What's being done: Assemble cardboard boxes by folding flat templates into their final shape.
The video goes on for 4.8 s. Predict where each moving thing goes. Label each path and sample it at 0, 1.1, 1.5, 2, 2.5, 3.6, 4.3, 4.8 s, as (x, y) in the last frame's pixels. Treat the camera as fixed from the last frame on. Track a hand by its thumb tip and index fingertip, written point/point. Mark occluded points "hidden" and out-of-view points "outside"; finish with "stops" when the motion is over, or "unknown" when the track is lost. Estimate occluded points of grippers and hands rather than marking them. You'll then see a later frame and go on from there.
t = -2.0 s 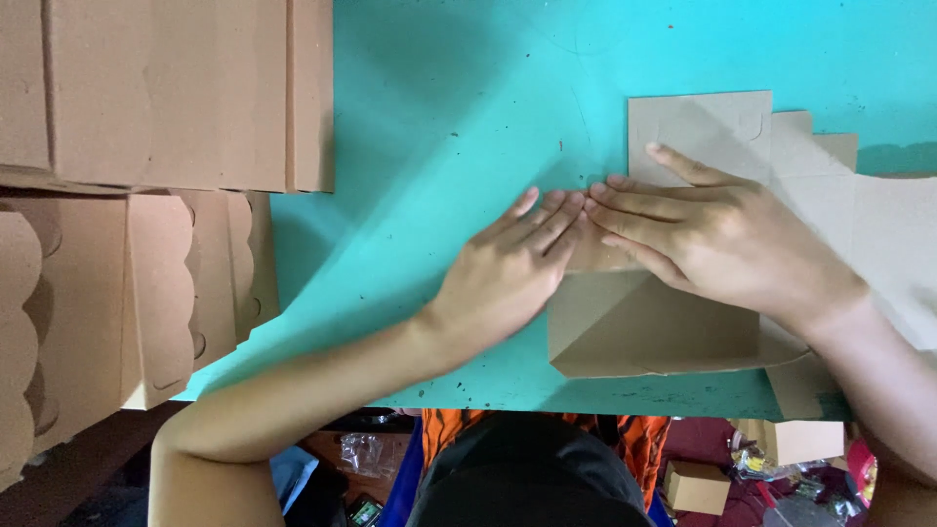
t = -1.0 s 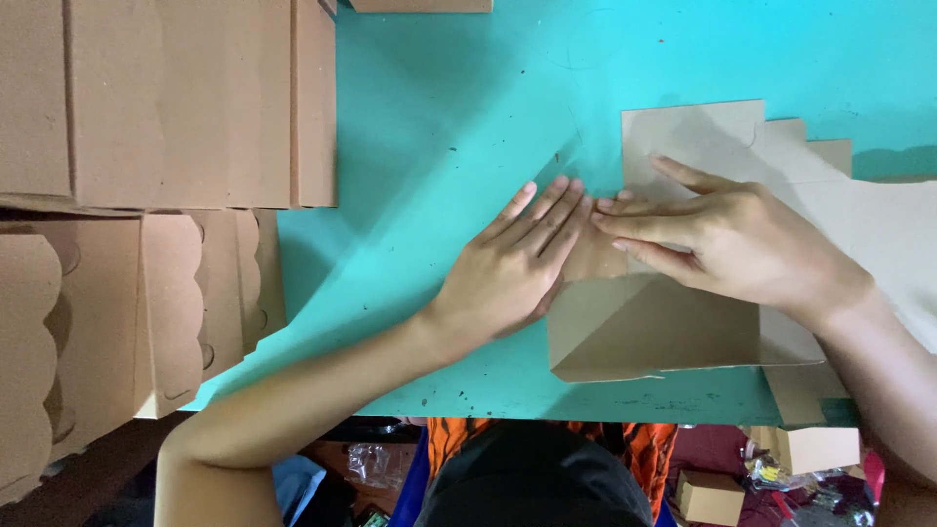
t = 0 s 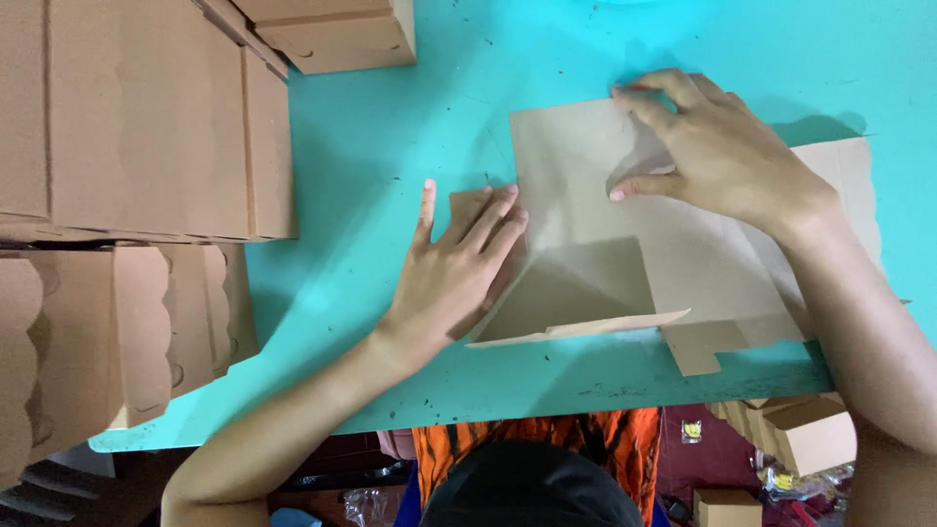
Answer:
brown cardboard box template: (666, 246) (639, 280) (635, 277) (627, 272) (634, 271) (599, 291) (582, 313) (581, 312)
left hand: (492, 243)/(516, 215) (501, 247)/(480, 173) (483, 231)/(506, 182) (488, 226)/(496, 177) (476, 224)/(501, 174) (474, 248)/(485, 230) (530, 298)/(551, 253) (542, 305)/(552, 261)
right hand: (616, 199)/(616, 92) (593, 195)/(579, 179) (588, 271)/(539, 229) (533, 279)/(506, 226) (572, 268)/(562, 203) (650, 198)/(631, 138) (597, 235)/(612, 194) (595, 235)/(594, 191)

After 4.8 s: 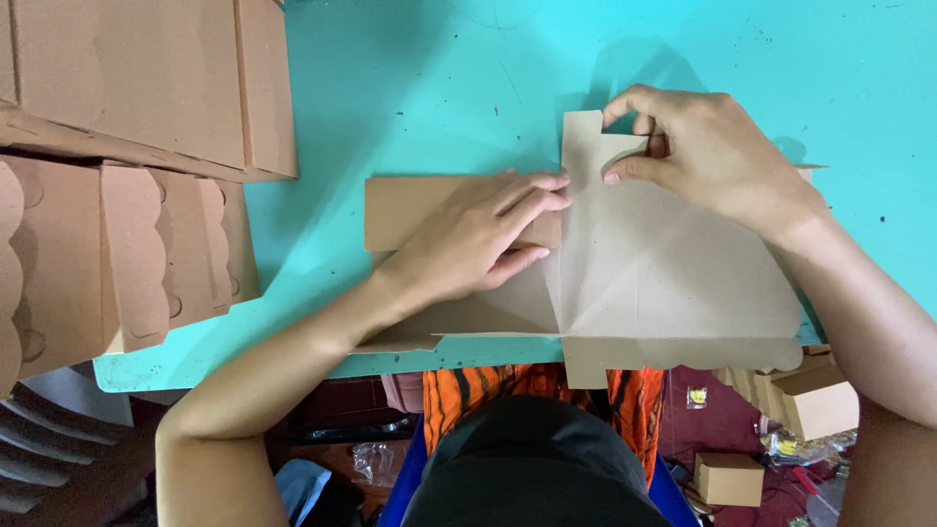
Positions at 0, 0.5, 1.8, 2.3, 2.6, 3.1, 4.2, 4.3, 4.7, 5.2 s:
brown cardboard box template: (589, 261) (577, 240) (545, 239) (522, 215) (525, 210) (527, 205) (576, 162) (580, 157) (588, 161) (588, 151)
left hand: (548, 252)/(560, 205) (536, 231)/(529, 157) (534, 241)/(537, 148) (484, 206)/(521, 144) (484, 199)/(520, 140) (449, 194)/(500, 116) (493, 190)/(541, 167) (524, 228)/(537, 138) (496, 269)/(497, 110) (485, 282)/(496, 111)
right hand: (606, 180)/(607, 132) (596, 142)/(577, 135) (568, 188)/(551, 157) (610, 151)/(599, 134) (585, 189)/(574, 111) (579, 191)/(569, 112) (621, 114)/(600, 65) (624, 115)/(604, 61) (637, 126)/(616, 61) (628, 152)/(611, 39)

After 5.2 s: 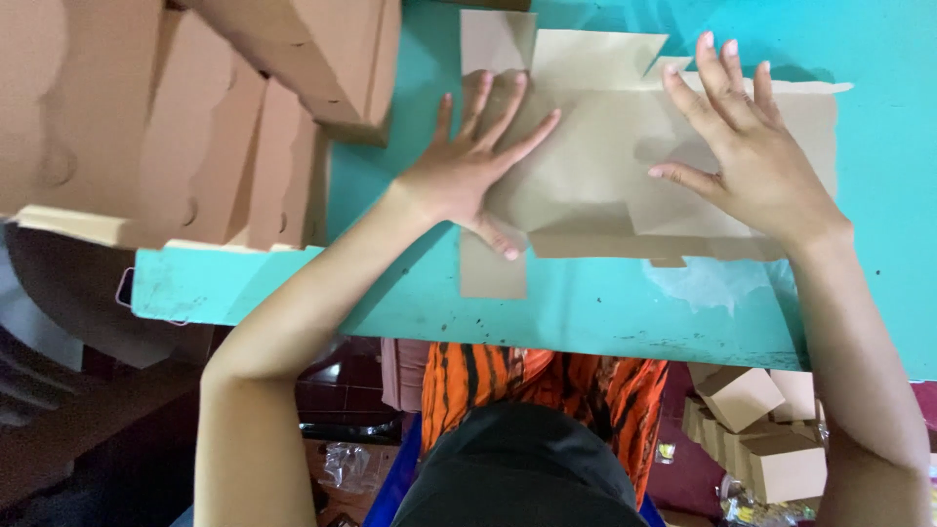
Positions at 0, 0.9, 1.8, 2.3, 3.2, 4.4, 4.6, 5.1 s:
brown cardboard box template: (630, 161) (645, 184) (650, 185) (649, 195) (653, 197) stops
left hand: (512, 268)/(554, 117) (509, 223)/(522, 68) (519, 91)/(525, 39) (560, 138)/(563, 66) (583, 193)/(579, 79) (564, 151)/(582, 86) (543, 126)/(572, 104) (559, 151)/(542, 63)
right hand: (662, 168)/(670, 69) (575, 277)/(556, 115) (553, 247)/(534, 109) (558, 227)/(527, 162) (587, 137)/(587, 52) (600, 258)/(532, 206) (574, 265)/(538, 240) (591, 292)/(525, 209)

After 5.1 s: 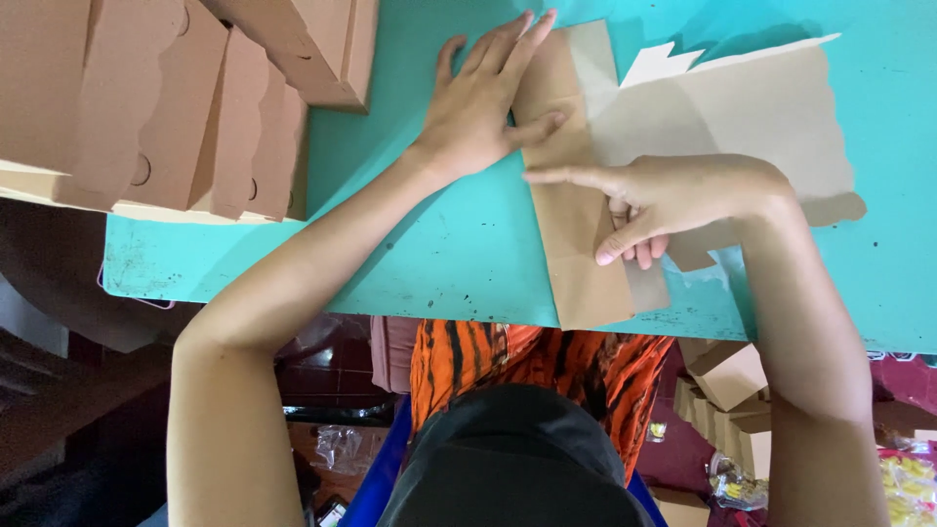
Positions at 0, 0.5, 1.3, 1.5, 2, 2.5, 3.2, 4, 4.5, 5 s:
brown cardboard box template: (671, 161) (671, 163) (654, 160) (654, 155) (660, 159) (661, 161) (666, 163) (675, 178) (670, 139) (639, 152)
left hand: (564, 116)/(547, 17) (540, 109)/(540, 41) (514, 93)/(542, 42) (515, 90)/(539, 39) (522, 92)/(539, 44) (527, 91)/(536, 60) (509, 89)/(540, 48) (551, 108)/(518, 29) (537, 25)/outside (529, 96)/(595, 102)
right hand: (600, 262)/(528, 177) (573, 248)/(532, 141) (530, 162)/(504, 122) (534, 180)/(512, 144) (565, 254)/(535, 229) (566, 266)/(536, 236) (530, 146)/(507, 130) (598, 116)/(621, 152) (658, 59)/(619, 26) (608, 86)/(575, 61)

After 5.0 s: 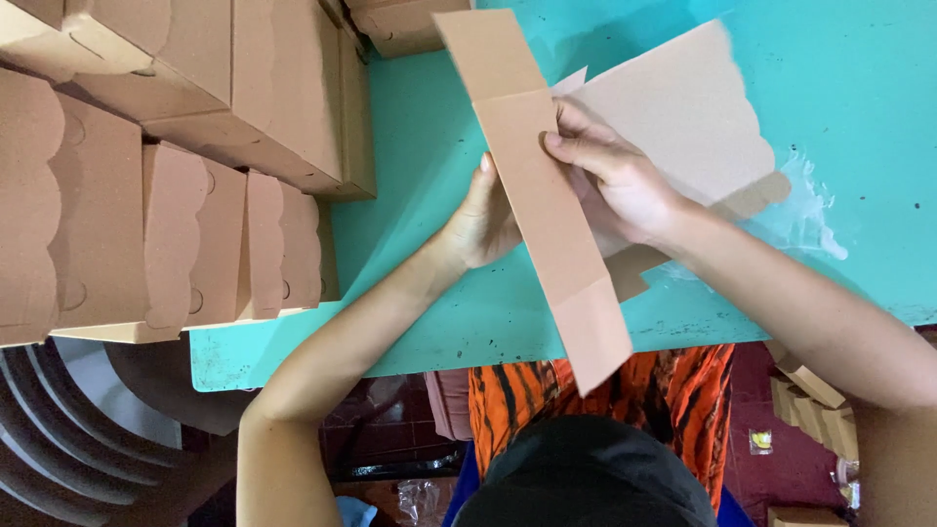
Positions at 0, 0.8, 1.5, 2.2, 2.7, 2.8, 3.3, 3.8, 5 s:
brown cardboard box template: (600, 183) (595, 172) (581, 162) (591, 176) (574, 141) (592, 149) (595, 166) (580, 166) (580, 178)
left hand: (488, 159)/(557, 144) (527, 140)/(535, 121) (504, 114)/(501, 101) (524, 132)/(493, 148) (499, 111)/(540, 139) (511, 116)/(531, 96) (511, 120)/(540, 129) (505, 123)/(542, 143) (498, 128)/(545, 145)
right hand: (548, 139)/(517, 122) (570, 111)/(586, 74) (598, 84)/outside (616, 94)/(633, 28) (538, 193)/(514, 191) (534, 198)/(513, 196) (533, 253)/(513, 228) (520, 275)/(495, 222) (547, 191)/(531, 169)

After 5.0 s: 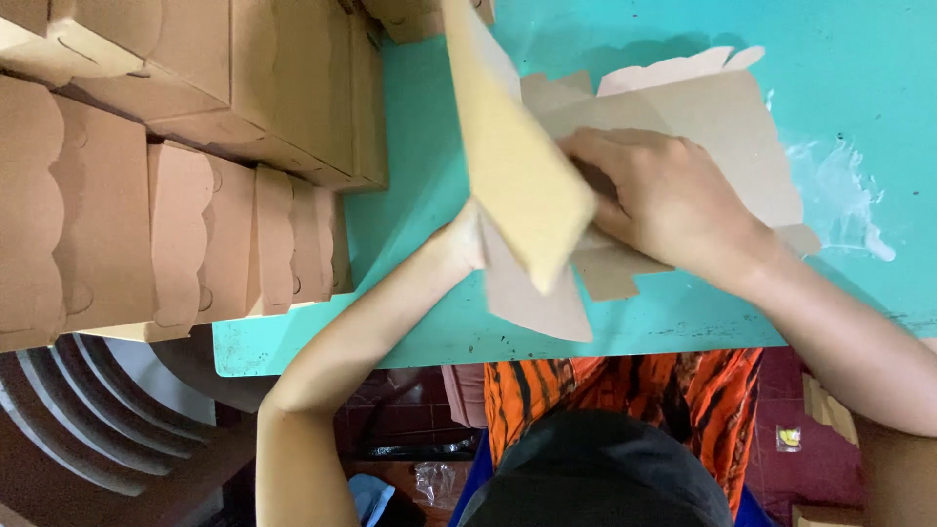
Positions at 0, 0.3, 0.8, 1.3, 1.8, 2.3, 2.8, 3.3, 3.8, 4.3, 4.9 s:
brown cardboard box template: (608, 168) (620, 163) (625, 161) (632, 144) (609, 167) (605, 152) (591, 149) (628, 173) (628, 177) (634, 174) (651, 169)
left hand: (519, 115)/(571, 131) (525, 111)/(570, 129) (521, 110)/(560, 126) (531, 113)/(533, 79) (518, 103)/(539, 117) (517, 109)/(509, 111) (507, 107)/(481, 58) (529, 136)/(543, 91) (569, 167)/(576, 104) (560, 159)/(572, 95) (583, 182)/(593, 110)
right hand: (570, 185)/(554, 160) (562, 165)/(536, 159) (588, 143)/(560, 133) (651, 153)/(628, 139) (632, 117)/(602, 94) (704, 135)/(633, 34) (538, 181)/(513, 166) (548, 210)/(515, 149) (573, 124)/(558, 116) (727, 120)/(720, 152) outside

